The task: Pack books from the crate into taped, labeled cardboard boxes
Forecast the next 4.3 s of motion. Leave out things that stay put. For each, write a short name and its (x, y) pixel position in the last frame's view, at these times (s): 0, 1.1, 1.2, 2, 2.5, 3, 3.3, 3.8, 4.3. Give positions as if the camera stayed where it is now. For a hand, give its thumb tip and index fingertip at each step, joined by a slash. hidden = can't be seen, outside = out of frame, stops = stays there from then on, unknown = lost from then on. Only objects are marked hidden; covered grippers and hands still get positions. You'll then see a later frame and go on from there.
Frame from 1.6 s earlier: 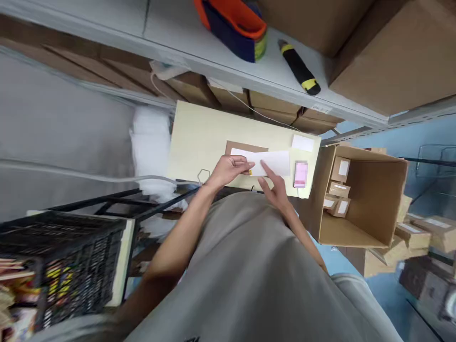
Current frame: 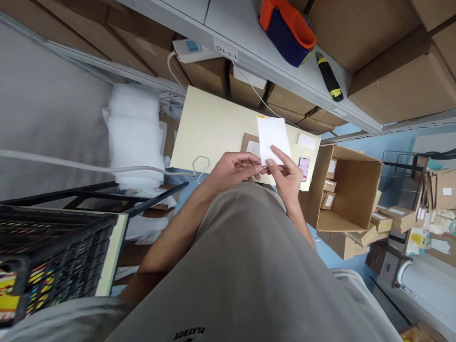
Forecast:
white adhesive shipping label: (273, 141) (249, 154) (245, 153) (218, 158) (246, 150) (255, 153) (270, 154) (266, 166) (255, 167)
left hand: (269, 169)/(263, 168) (253, 166)/(250, 168) (242, 162)/(241, 164) unknown
right hand: (265, 159)/(267, 145) (252, 160)/(254, 164) (248, 157)/(251, 163) (224, 161)/(231, 166) (251, 159)/(253, 163) (249, 175)/(247, 177) (282, 153)/(277, 153) (275, 167)/(272, 169) (269, 175)/(267, 177)

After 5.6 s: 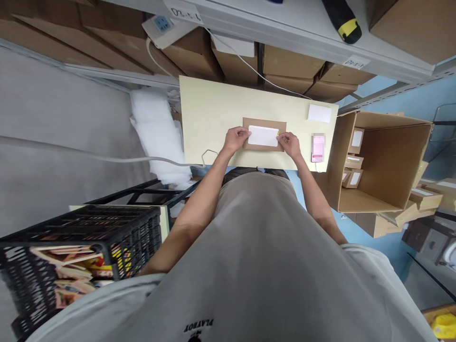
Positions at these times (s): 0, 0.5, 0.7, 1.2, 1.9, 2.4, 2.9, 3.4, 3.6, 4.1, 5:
left hand: (253, 134)/(248, 134) (252, 134)/(248, 135) (251, 134)/(248, 134) (250, 133)/(249, 134) (257, 139)/(248, 134) (255, 133)/(248, 134) (252, 131)/(252, 132) (265, 145)/(260, 129) (262, 143)/(254, 127) (267, 147)/(262, 134) (257, 148)/(244, 138)
right hand: (274, 135)/(278, 140) (275, 135)/(278, 140) (275, 136)/(278, 140) (275, 134)/(278, 140) (271, 136)/(277, 140) (274, 131)/(277, 139) (274, 132)/(274, 134) (267, 140)/(270, 126) (269, 141)/(269, 129) (265, 149)/(262, 136) (274, 155)/(286, 141)

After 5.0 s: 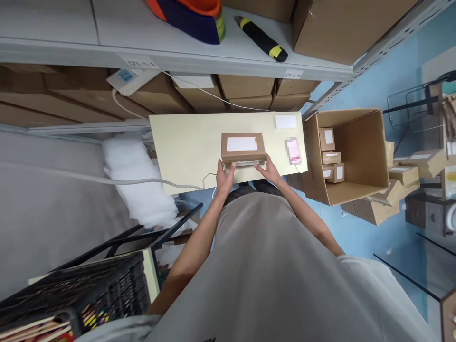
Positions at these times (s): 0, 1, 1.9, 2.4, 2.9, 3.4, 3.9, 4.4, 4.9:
white adhesive shipping label: (242, 144) hidden hidden hidden (320, 169) (323, 165) hidden hidden hidden
small taped cardboard box: (243, 149) (289, 160) (331, 179) (323, 173) (319, 170) (320, 166) (320, 166) hidden hidden
left hand: (235, 162)/(221, 157) (282, 160)/(276, 149) (329, 179)/(325, 176) (327, 177)/(323, 177) (324, 182)/(322, 181) (334, 170)/(332, 172) (306, 168)/(305, 168) (257, 182)/(259, 179) (112, 286)/(122, 275)
right hand: (251, 164)/(261, 150) (305, 176)/(295, 171) (340, 181)/(339, 182) (332, 170)/(331, 174) unknown

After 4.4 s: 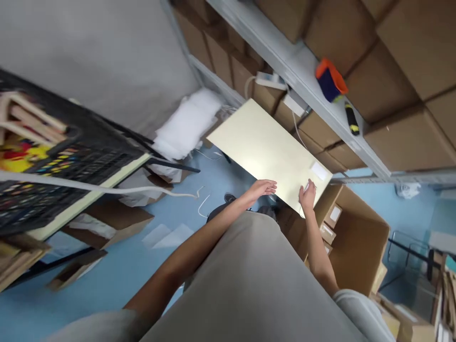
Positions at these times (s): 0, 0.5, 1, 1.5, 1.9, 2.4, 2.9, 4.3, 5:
white paperback with orange title: hidden outside outside outside outside outside outside (249, 122) (266, 119)
left hand: (276, 184)/(276, 185) (136, 147)/(145, 148) outside outside outside outside outside/(0, 172) (238, 110)/(246, 121) (249, 110)/(248, 102)
right hand: (302, 186)/(307, 179) (181, 145)/(185, 130) outside outside outside outside outside (259, 138)/(263, 142) (274, 115)/(271, 125)

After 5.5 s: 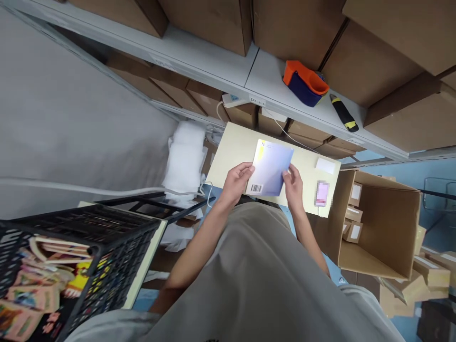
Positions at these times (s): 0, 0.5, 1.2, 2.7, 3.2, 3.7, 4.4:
white paperback with orange title: (269, 169) (271, 167) (251, 154) (250, 168) (246, 162) (255, 168) (253, 163)
left hand: (257, 166)/(258, 167) (278, 182)/(275, 173) (247, 158)/(246, 154) (239, 163)/(240, 152) (241, 168)/(243, 163) (241, 167)/(240, 157) (233, 167)/(236, 160)
right hand: (283, 170)/(283, 165) (276, 173)/(270, 169) (261, 164)/(268, 155) (261, 170)/(259, 168) (263, 170)/(270, 164) (259, 169)/(261, 171) (260, 172)/(262, 160)

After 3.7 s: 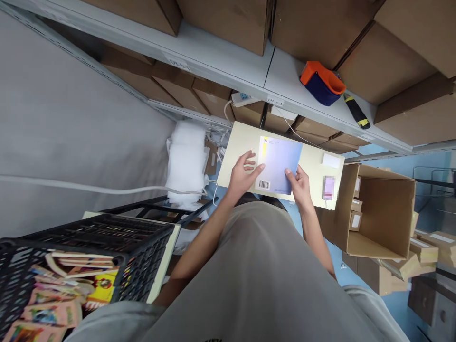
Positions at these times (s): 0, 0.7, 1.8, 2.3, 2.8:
white paperback with orange title: (278, 166) (277, 162) (275, 165) (283, 172) (261, 174)
left hand: (265, 167)/(260, 157) (259, 167)/(259, 160) (275, 170)/(274, 169) (296, 188)/(303, 184) (249, 176)/(249, 173)
right hand: (286, 168)/(283, 169) (287, 170)/(285, 159) (290, 166)/(279, 166) (279, 173)/(279, 170) unknown

